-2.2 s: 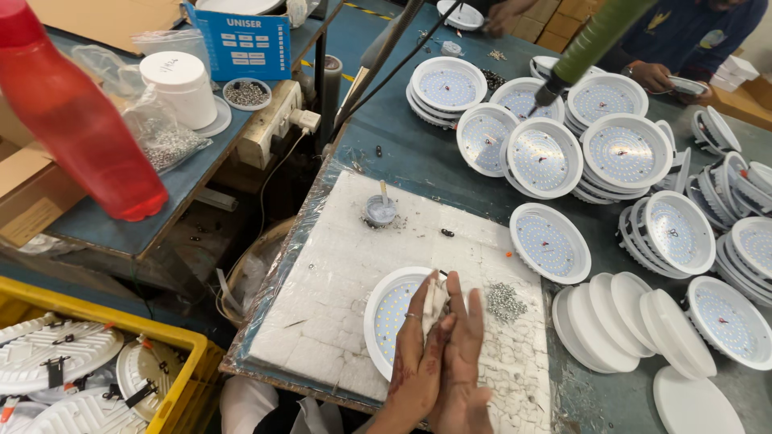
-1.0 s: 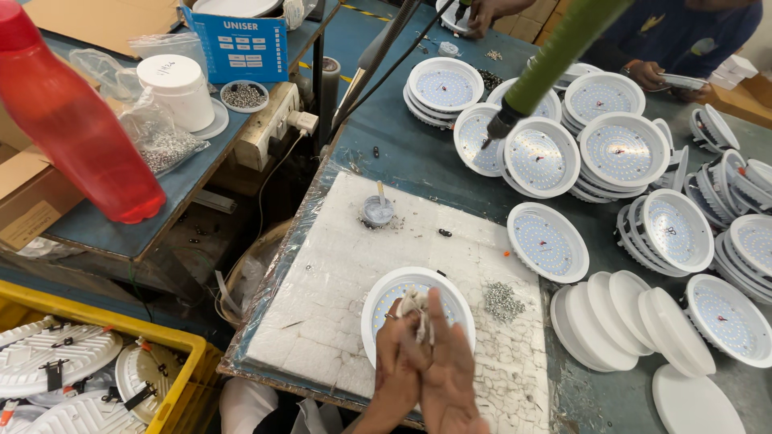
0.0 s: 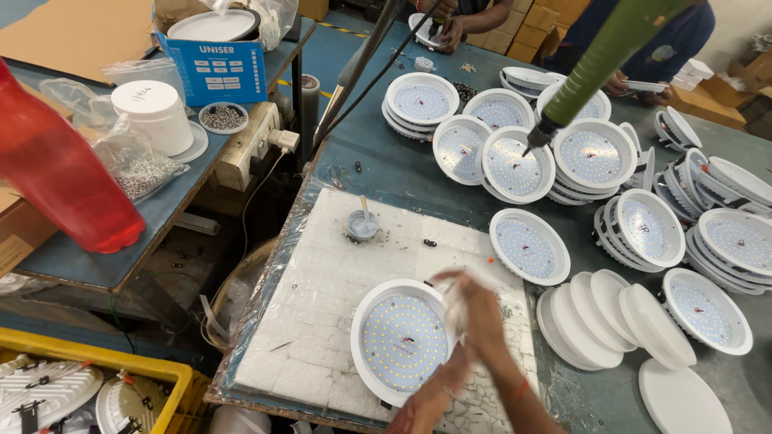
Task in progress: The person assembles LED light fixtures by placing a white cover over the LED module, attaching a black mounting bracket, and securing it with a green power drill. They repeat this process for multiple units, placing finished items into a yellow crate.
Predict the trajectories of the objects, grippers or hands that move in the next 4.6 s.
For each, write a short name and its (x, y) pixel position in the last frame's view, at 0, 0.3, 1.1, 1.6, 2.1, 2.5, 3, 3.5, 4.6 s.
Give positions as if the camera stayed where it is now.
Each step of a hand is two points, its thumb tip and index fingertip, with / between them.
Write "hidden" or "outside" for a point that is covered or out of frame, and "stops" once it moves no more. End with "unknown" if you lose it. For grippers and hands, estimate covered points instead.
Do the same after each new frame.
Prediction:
beige cloth rag: (455, 307) (481, 238) (563, 394) (559, 358) (580, 370) stops
white round diffuser cover: (661, 324) (661, 324) (661, 324) (661, 324) (666, 320) (675, 300) (693, 316) (451, 340) (430, 335)
left hand: (460, 347)/(461, 330) (371, 307)/(355, 269) (336, 296)/(336, 284) (339, 308)/(339, 296) (357, 310)/(355, 301) (383, 300)/(378, 287) (399, 294)/(389, 267) (427, 349)/(411, 302) (406, 376)/(388, 297)
right hand: (471, 273)/(442, 280) (488, 225)/(488, 212) (576, 378)/(583, 358) (554, 346)/(572, 323) (676, 350)/(686, 321) (698, 323)/(701, 327) (731, 363)/(734, 352) (500, 358)/(512, 333) (467, 377)/(480, 332)

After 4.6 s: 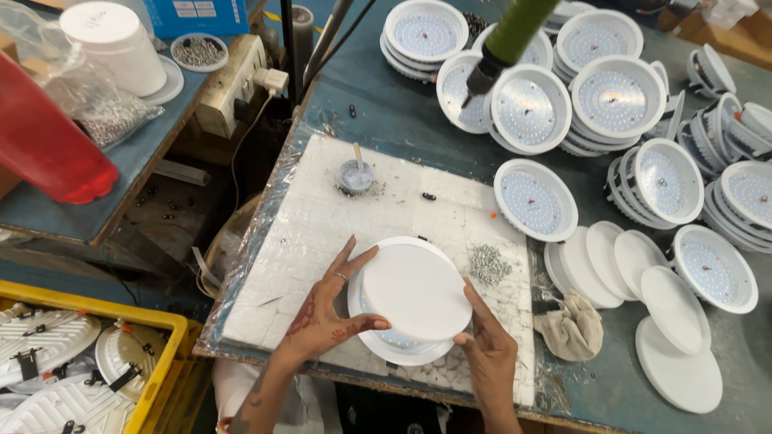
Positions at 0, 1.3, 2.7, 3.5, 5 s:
round white LED light fixture: (404, 316) (404, 316) (406, 300) (425, 311) (420, 347)
white round diffuser cover: (415, 291) (408, 278) (404, 297) (423, 321) hidden
left hand: (388, 332)/(374, 252) (393, 330)/(384, 246) (381, 289)/(358, 247) (410, 337)/(402, 254) (421, 344)/(427, 287)
right hand: (452, 333)/(469, 288) (439, 331)/(447, 282) (439, 322)/(460, 289) (444, 329)/(467, 294) (447, 314)/(440, 316)

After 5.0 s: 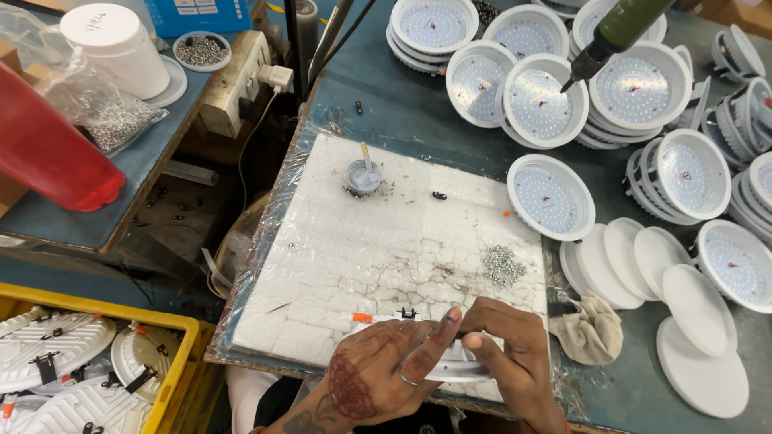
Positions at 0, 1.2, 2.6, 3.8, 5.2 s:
round white LED light fixture: (437, 356) (423, 366) (454, 334) (454, 335) (427, 363)
green electric screwdriver: (618, 30) (618, 30) (618, 30) outside (692, 421)
left hand: (444, 369)/(450, 314) (438, 396)/(438, 352) (447, 354)/(444, 304) (455, 356)/(448, 301) (450, 393)/(452, 341)
right hand: (470, 338)/(462, 338) (456, 350)/(458, 364) (476, 124)/(478, 106) outside outside/(676, 352)

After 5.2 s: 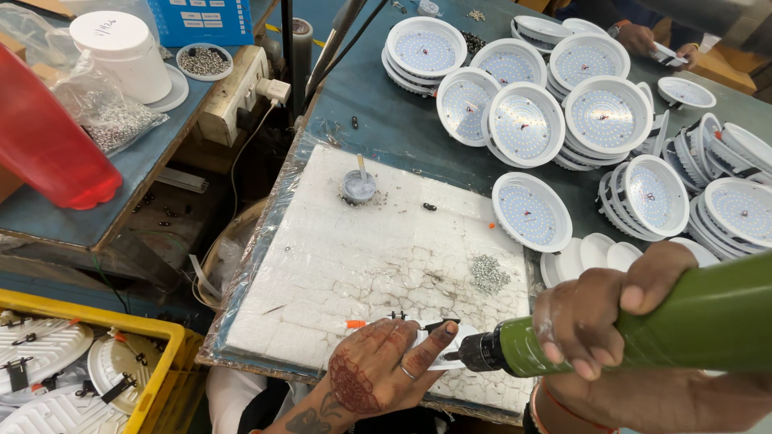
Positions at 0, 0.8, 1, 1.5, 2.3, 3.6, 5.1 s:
round white LED light fixture: (425, 345) (442, 333) (400, 308) (434, 333) (438, 320) (447, 301) (443, 298)
green electric screwdriver: (639, 325) (711, 268) (749, 83) (596, 18) stops
left hand: (444, 375)/(448, 323) (444, 351)/(431, 297) (398, 315)/(341, 253) (425, 376)/(385, 298) (447, 343)/(446, 280) (442, 324)/(443, 273) (442, 323)/(444, 270)
right hand: (757, 349)/(634, 307) outside/(658, 260) (556, 329)/(603, 255) (472, 351)/(480, 307) (452, 343)/(456, 298) (495, 273)/(489, 265) (493, 217)/(488, 204)

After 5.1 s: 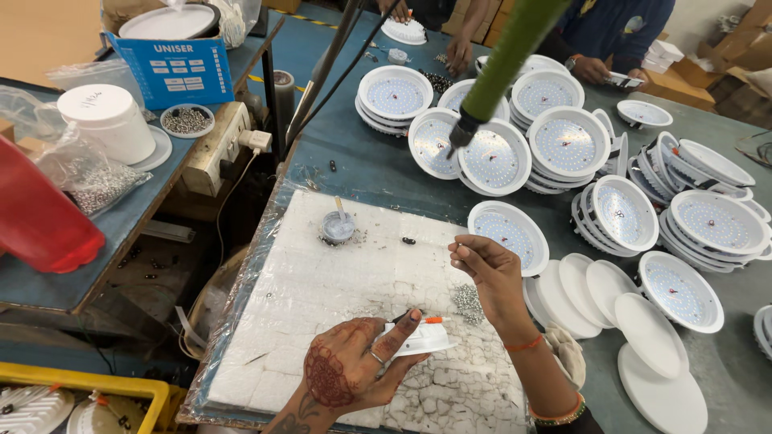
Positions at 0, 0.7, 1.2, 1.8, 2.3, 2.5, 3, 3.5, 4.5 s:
round white LED light fixture: (416, 338) (429, 336) (435, 338) (429, 344) (432, 338) (430, 338) (420, 342) (406, 340) (372, 328)
green electric screwdriver: (507, 60) (507, 60) (613, 48) (641, 91) (605, 43) (568, 43) (585, 80) (533, 303) (474, 263)
left hand: (419, 363)/(414, 309) (435, 364)/(432, 308) (439, 362)/(438, 311) (436, 369)/(436, 319) (436, 363)/(434, 312) (435, 364)/(434, 313) (434, 365)/(431, 312) (431, 364)/(425, 316) (427, 350)/(431, 308)
right hand: (465, 250)/(459, 238) (481, 154)/(491, 135) (486, 190)/(489, 182) (471, 259)/(469, 236) (493, 195)/(485, 178) (557, 103)/(518, 82) (637, 78)/(561, 55) (688, 330)/(622, 280) (586, 283)/(555, 278)

